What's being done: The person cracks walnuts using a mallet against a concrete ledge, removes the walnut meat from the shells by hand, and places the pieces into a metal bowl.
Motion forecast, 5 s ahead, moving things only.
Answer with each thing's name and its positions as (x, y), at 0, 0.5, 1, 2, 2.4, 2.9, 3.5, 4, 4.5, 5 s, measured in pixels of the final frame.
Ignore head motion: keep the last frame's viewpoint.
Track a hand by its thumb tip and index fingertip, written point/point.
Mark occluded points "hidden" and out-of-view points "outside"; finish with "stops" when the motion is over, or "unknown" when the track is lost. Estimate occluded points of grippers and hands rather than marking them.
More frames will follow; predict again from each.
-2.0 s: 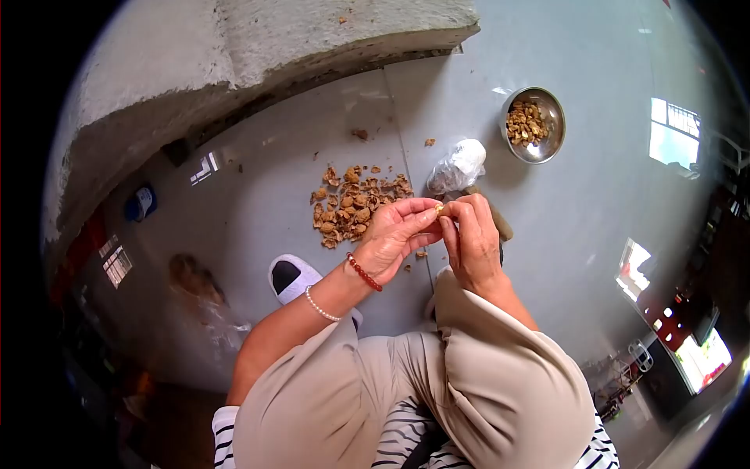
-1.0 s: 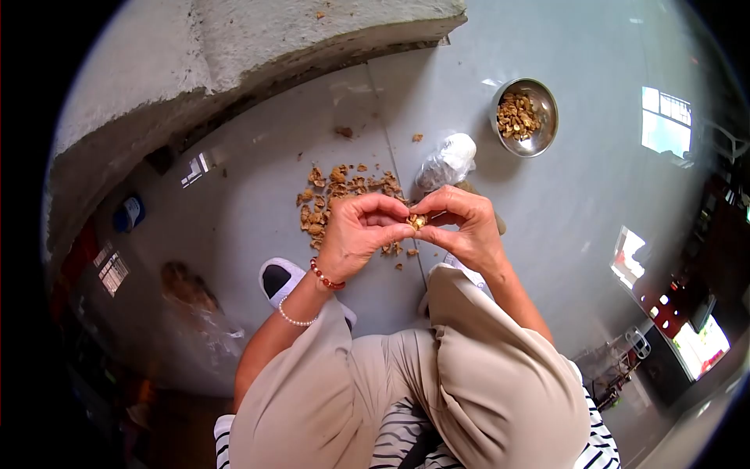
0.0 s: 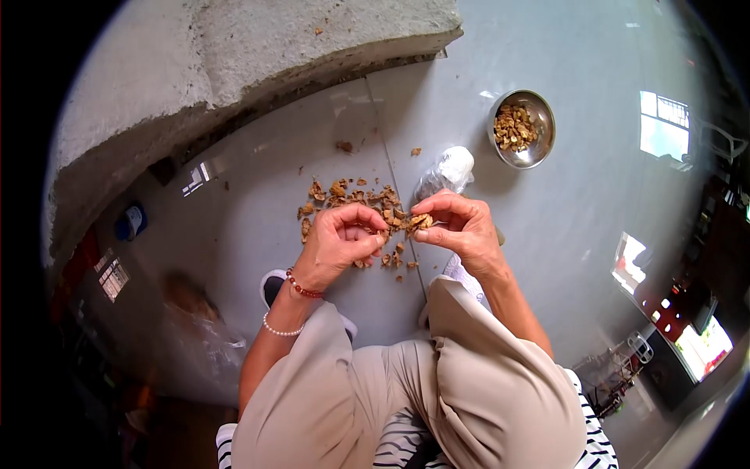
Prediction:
cracked walnut piece: (420, 222) (400, 236) (394, 234) (401, 229) (395, 226) (389, 223) (390, 214) (385, 221) (361, 215) (377, 218)
left hand: (380, 239)/(383, 227) (390, 237)/(395, 220) (380, 220)/(393, 215) (383, 232)/(399, 213) (382, 225)/(393, 209) (377, 214)/(388, 203) (384, 216)/(391, 205) (370, 219)/(386, 204) (345, 203)/(372, 190) (364, 213)/(382, 196)
right hand: (419, 237)/(415, 212) (399, 245)/(401, 227) (404, 245)/(406, 225) (400, 239)/(409, 219) (397, 238)/(402, 217) (397, 228)/(396, 218) (397, 224)/(401, 216) (402, 217)/(403, 212) (405, 236)/(404, 225) (390, 223)/(388, 213)

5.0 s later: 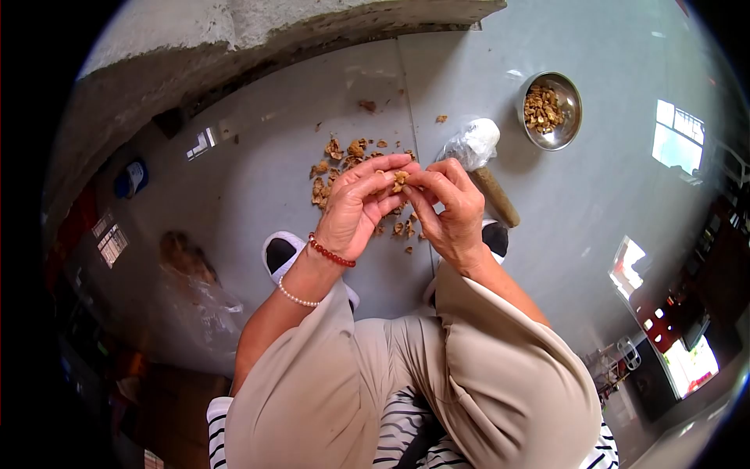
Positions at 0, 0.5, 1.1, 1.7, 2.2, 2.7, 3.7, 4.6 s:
cracked walnut piece: (398, 181) (380, 174) hidden hidden hidden hidden hidden hidden
round brown walnut: hidden hidden hidden hidden hidden hidden (209, 319) outside
mallet with plastic-wrapped head: (477, 165) (477, 165) (477, 165) (477, 165) (477, 165) (477, 165) (480, 159) (504, 71)
left hand: (386, 173)/(405, 158) (372, 162)/(391, 151) (555, 90)/(551, 111) (361, 124)/(373, 122) (160, 340)/(177, 346) (179, 277)/(179, 267) (214, 325)/(203, 315) outside
right hand: (412, 188)/(412, 176) (428, 203)/(425, 192) (474, 213)/(470, 206) (468, 200)/(464, 189) (411, 168)/(396, 147) (413, 188)/(397, 179) (485, 194)/(495, 176) (491, 120)/(484, 127)

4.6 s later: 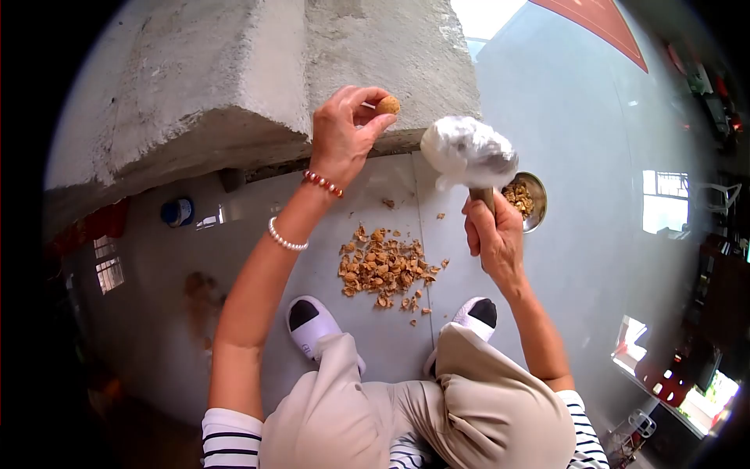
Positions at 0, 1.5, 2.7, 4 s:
round brown walnut: (388, 107) hidden (388, 115) (390, 260)
mallet with plastic-wrapped head: (477, 176) (417, 103) (437, 112) (471, 247)
left hand: (391, 117)/(386, 100) (386, 112)/(384, 97) (392, 123)/(385, 106) (384, 263)/(391, 247)
right hand: (469, 204)/(466, 209) (423, 121)/(437, 146) (430, 135)/(440, 159) (474, 265)/(489, 247)

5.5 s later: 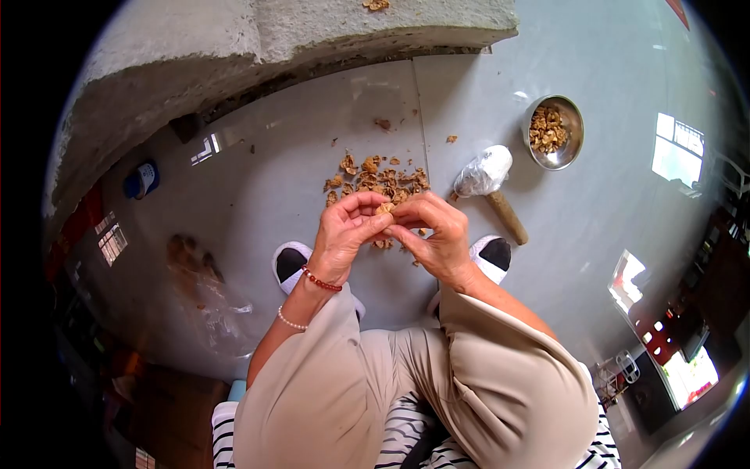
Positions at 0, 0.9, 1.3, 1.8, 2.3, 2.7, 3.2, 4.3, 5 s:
round brown walnut: (384, 210) (390, 216) (393, 213) (390, 214) (389, 211) (389, 215) (391, 214) (397, 219) (397, 220)
right hand: (392, 226)/(397, 211) (395, 230)/(406, 226) (401, 223)/(404, 210) (405, 214)/(397, 208) (404, 208)/(398, 203) (405, 209)/(397, 208) (403, 211)/(398, 205) (409, 208)/(403, 206) (395, 236)/(404, 205)

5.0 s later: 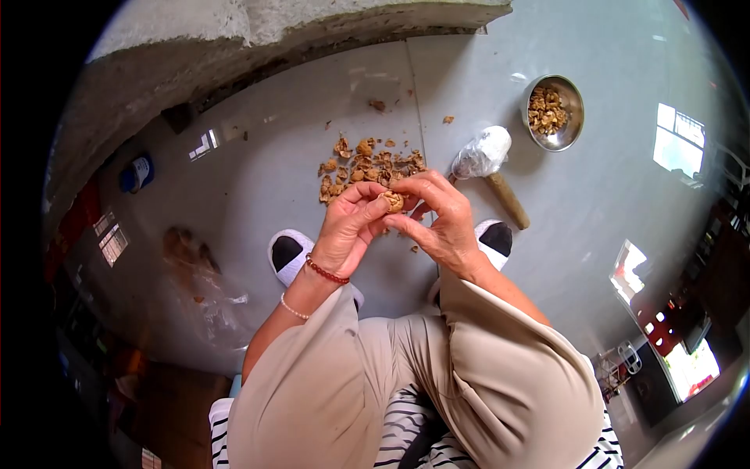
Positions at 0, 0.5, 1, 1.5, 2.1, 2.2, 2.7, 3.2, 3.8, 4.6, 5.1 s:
round brown walnut: (393, 202) (391, 198) (391, 200) (391, 196) (391, 191) (393, 192) (393, 186) (373, 175) (349, 146) outside outside
mallet with plastic-wrapped head: (491, 172) (491, 172) (491, 172) (491, 172) (491, 172) (491, 172) (491, 172) (491, 172) (491, 172) (526, 129) outside
left hand: (378, 200)/(385, 186) (383, 201)/(387, 188) (378, 197)/(386, 189) (381, 196)/(386, 190) (382, 191)/(386, 181) (386, 196)/(386, 180) (391, 197)/(390, 175) (376, 182)/(374, 160) (351, 157)/(349, 127) outside outside
right hand: (391, 217)/(399, 185) (388, 212)/(400, 198) (387, 212)/(401, 198) (387, 209)/(396, 192) (387, 202)/(398, 184) (390, 206)/(398, 182) (389, 200)/(402, 183) outside outside/(370, 427) (518, 160)/(518, 176) (424, 10)/(458, 68)

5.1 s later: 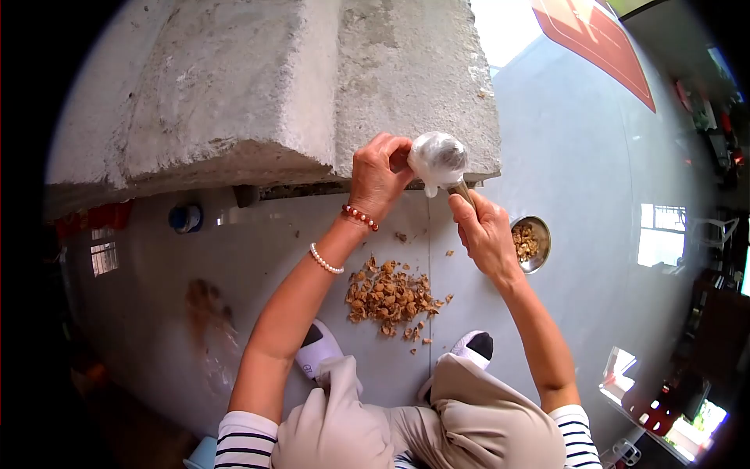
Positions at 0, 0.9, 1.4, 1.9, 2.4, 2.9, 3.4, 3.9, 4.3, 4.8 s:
round brown walnut: (401, 159) (408, 256) (425, 303) (422, 298) (416, 295) (421, 298) (423, 304) (418, 305) stops
mallet with plastic-wrapped head: (450, 178) (485, 281) (485, 290) stops
left hand: (417, 164)/(412, 148) (410, 273)/(413, 245) (415, 299)/(423, 291) (410, 294)/(415, 287) (406, 289)/(418, 283) (413, 299)/(420, 286) (413, 302)/(419, 295) (407, 299)/(415, 295) stops
right hand: (455, 195)/(466, 226) (482, 298)/(498, 297) (425, 317)/(434, 288) (424, 308)/(425, 288) (437, 302)/(435, 285) (428, 311)/(430, 297) (428, 307)/(428, 303) (425, 308)/(426, 305) (433, 308)/(429, 303) (438, 303)/(435, 296)

